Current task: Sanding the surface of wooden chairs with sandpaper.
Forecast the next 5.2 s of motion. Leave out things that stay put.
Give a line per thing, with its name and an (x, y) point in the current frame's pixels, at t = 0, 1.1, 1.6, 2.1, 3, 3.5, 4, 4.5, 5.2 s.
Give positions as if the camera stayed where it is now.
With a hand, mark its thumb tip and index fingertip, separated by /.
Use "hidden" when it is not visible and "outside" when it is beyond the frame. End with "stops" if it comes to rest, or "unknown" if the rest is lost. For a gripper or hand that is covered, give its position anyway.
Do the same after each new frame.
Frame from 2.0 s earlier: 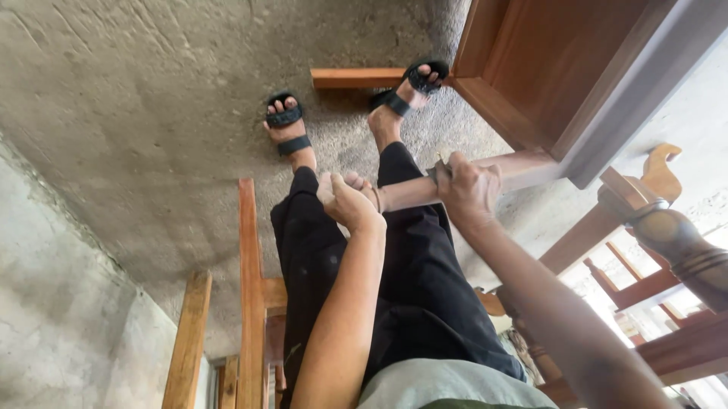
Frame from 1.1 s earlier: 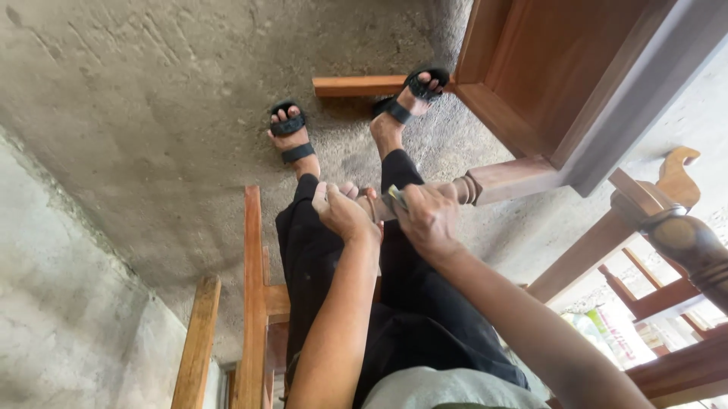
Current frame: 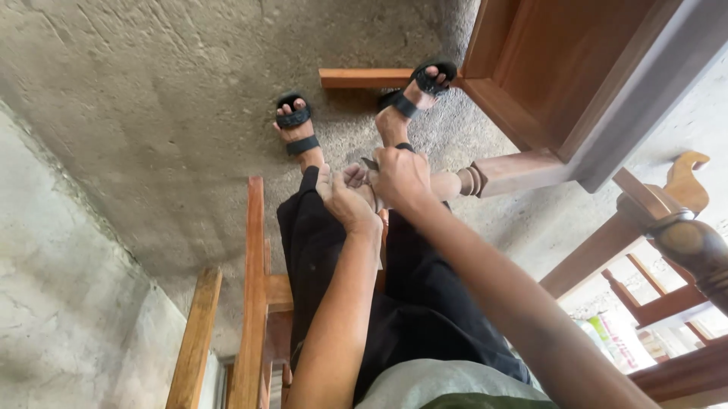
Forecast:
partly sanded wooden chair: (566, 98) (568, 100) (560, 93) (573, 98) (563, 93) (555, 83) (553, 82) (558, 79) (566, 75)
folded gray sandpaper: (373, 166) (381, 186) (365, 197) (352, 170) (389, 187) (362, 194) (382, 201) (384, 192) (416, 210)
left hand: (336, 174)/(323, 164) (324, 179)/(322, 166) (317, 179)/(323, 166) (323, 185)/(341, 164) (325, 175)/(341, 164) (307, 188)/(335, 172) (306, 193)/(333, 174) (300, 187)/(329, 173) (308, 163)/(324, 154)
right hand: (371, 169)/(385, 168) (374, 182)/(389, 184) (357, 189)/(374, 192) (348, 181)/(357, 180) (403, 198)/(392, 178) (386, 203)/(362, 185) (387, 227)/(371, 201) (386, 224)/(372, 192) (436, 223)/(421, 207)

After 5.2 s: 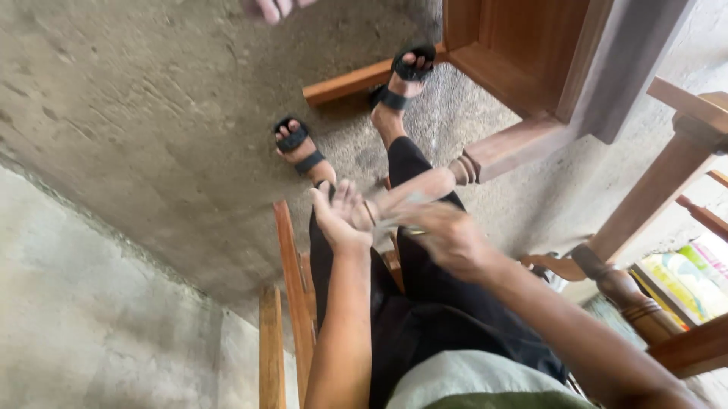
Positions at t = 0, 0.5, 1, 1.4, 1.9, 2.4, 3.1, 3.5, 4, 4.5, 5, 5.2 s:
partly sanded wooden chair: (546, 62) (561, 95) (607, 50) (588, 38) (585, 38) (578, 45) (599, 27) (609, 23) (604, 26) (606, 27) (596, 20) (588, 31)
folded gray sandpaper: (400, 222) (432, 199) (537, 154) (497, 143) (512, 141) (500, 143) (499, 140) (503, 143) (501, 151) (498, 147) (455, 156) (534, 155)
left hand: (306, 192)/(327, 180) (413, 57)/outside outside outside outside outside outside outside outside outside outside outside
right hand: (423, 232)/(404, 219) (448, 213)/(434, 194) (539, 169)/(532, 142) (492, 158)/(485, 158) (503, 149)/(502, 140) (495, 153)/(486, 153) (491, 153)/(489, 143) (493, 160)/(497, 157) (508, 161)/(507, 163) (490, 167)/(494, 155) (466, 168)/(466, 157) (544, 170)/(541, 149)

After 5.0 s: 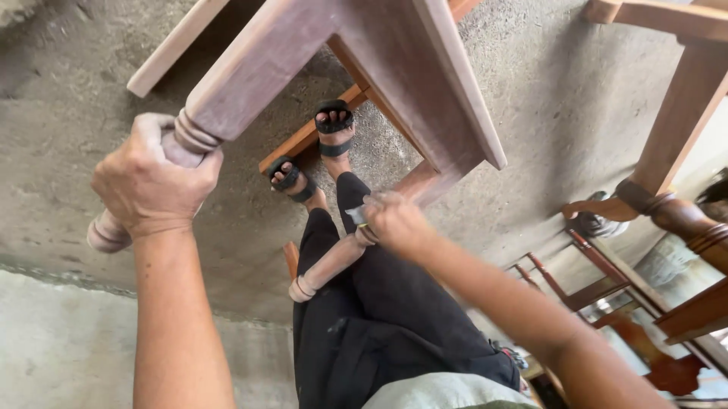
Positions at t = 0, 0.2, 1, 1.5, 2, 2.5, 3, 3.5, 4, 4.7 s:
partly sanded wooden chair: (392, 80) (403, 80) (425, 90) (477, 53) (501, 37) (497, 45) (493, 55) (476, 41) (478, 12) (476, 12)
folded gray sandpaper: (362, 214) (415, 201) (416, 321) (449, 161) (481, 166) (486, 154) (465, 161) (467, 163) (462, 150) (407, 182)
left hand: (210, 144)/(175, 134) (220, 145)/(186, 135) (407, 272)/(409, 253) (467, 157)/(446, 156) (521, 152)/(491, 135) (522, 146)/(489, 130) (502, 137)/(466, 128) (505, 141)/(471, 138) (501, 138)/(471, 126) (418, 214)/(409, 187)
right hand: (376, 220)/(373, 210) (431, 210)/(419, 193) (411, 302)/(405, 272) outside outside outside outside outside outside outside

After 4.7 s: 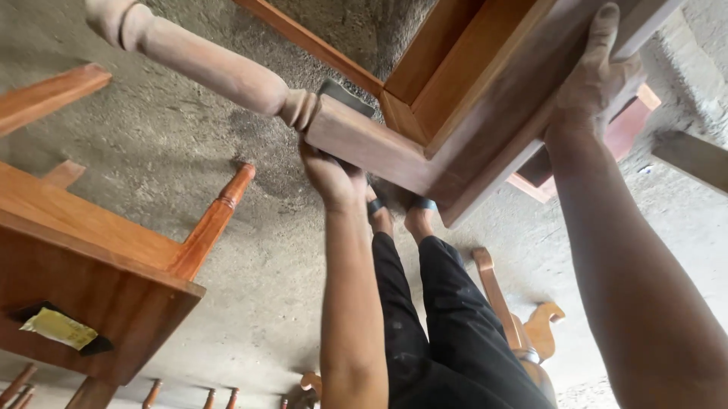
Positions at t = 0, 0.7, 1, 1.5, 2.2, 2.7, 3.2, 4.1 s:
partly sanded wooden chair: (512, 91) (524, 63) (531, 59) (583, 36) outside (536, 15) (525, 11) (553, 20)
folded gray sandpaper: (341, 105) (337, 85) (352, 142) (333, 129) (389, 129) (311, 60) (287, 28) outside
left hand: (311, 137)/(326, 117) (327, 155)/(349, 136) (352, 149)/(379, 148) (376, 192)/(359, 166) (415, 137)/(403, 111) (347, 84)/(338, 44) (328, 58)/(302, 10) (279, 33)/outside
right hand: (613, 18)/(627, 53) outside/(652, 27) outside/(646, 19) outside outside outside outside outside

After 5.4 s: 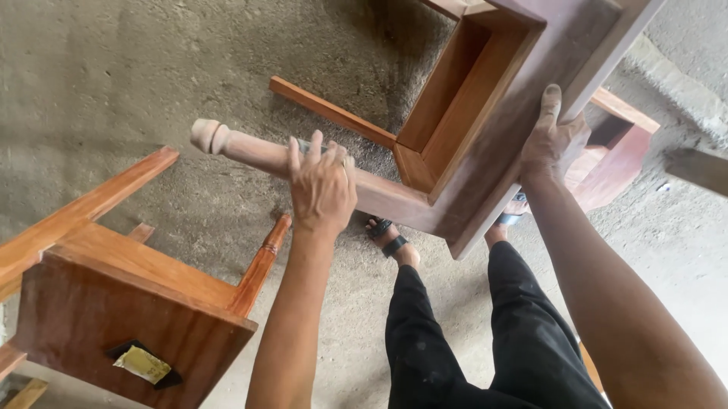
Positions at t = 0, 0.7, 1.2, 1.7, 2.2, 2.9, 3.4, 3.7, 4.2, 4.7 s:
partly sanded wooden chair: (512, 125) (506, 110) (497, 114) (498, 118) (457, 164) (412, 181) (416, 175) (415, 170) (421, 175) (430, 185)
folded gray sandpaper: (313, 149) (328, 213) (308, 148) (301, 162) (175, 232) (172, 197) (221, 232) (264, 210) (365, 230) (217, 212)
left hand: (349, 157)/(340, 150) (353, 230)/(347, 201) (355, 168)/(344, 142) (330, 172)/(322, 145) (193, 239)/(174, 216) (156, 199)/(151, 176) (242, 241)/(228, 222) (257, 226)/(246, 202) (393, 244)/(399, 230) (213, 232)/(203, 205)
right hand: (550, 83)/(544, 103) (554, 79)/(552, 99) (553, 65)/(574, 79) (548, 76)/(545, 78) (510, 119)/(524, 104) (395, 184)/(404, 148) (396, 175)/(406, 142) (395, 171)/(405, 137) (454, 155)/(453, 145) (469, 154)/(495, 143)

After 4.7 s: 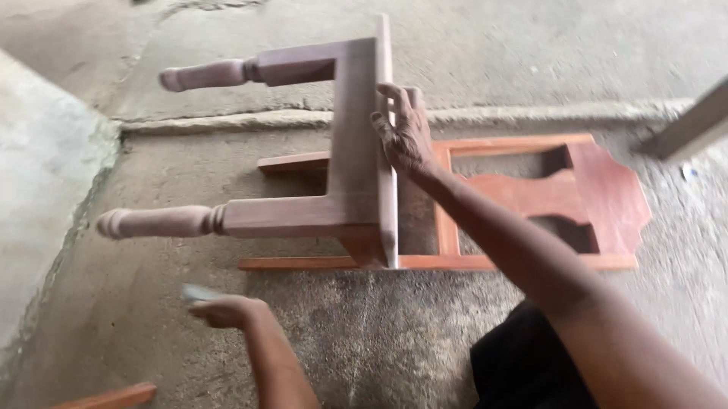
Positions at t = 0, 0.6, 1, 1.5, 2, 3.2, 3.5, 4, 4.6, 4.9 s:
partly sanded wooden chair: (375, 170) (385, 180) (388, 169) (382, 186) (368, 184) (358, 149) (354, 146) (365, 144) (365, 141) (370, 139)
folded gray sandpaper: (200, 294) (250, 261) (284, 238) (324, 211) (301, 125) (214, 236) (306, 204) (247, 222) (173, 240) (164, 253)
left hand: (186, 307)/(191, 295) (332, 255)/(337, 245) (327, 253)/(335, 242) (317, 227)/(331, 215) (283, 145)/(297, 146) (234, 223)/(234, 218) (317, 212)/(310, 196) (258, 226)/(266, 219) (173, 240)/(179, 239) (172, 251)/(155, 247)
right hand: (377, 113)/(380, 84) (491, 276)/(500, 267) (492, 280)/(492, 265) (523, 285)/(520, 270) (524, 256)/(523, 242) (411, 156)/(415, 144) (391, 168)/(399, 167) (401, 167)/(414, 172) (408, 170)/(420, 174) (410, 170)/(420, 171)

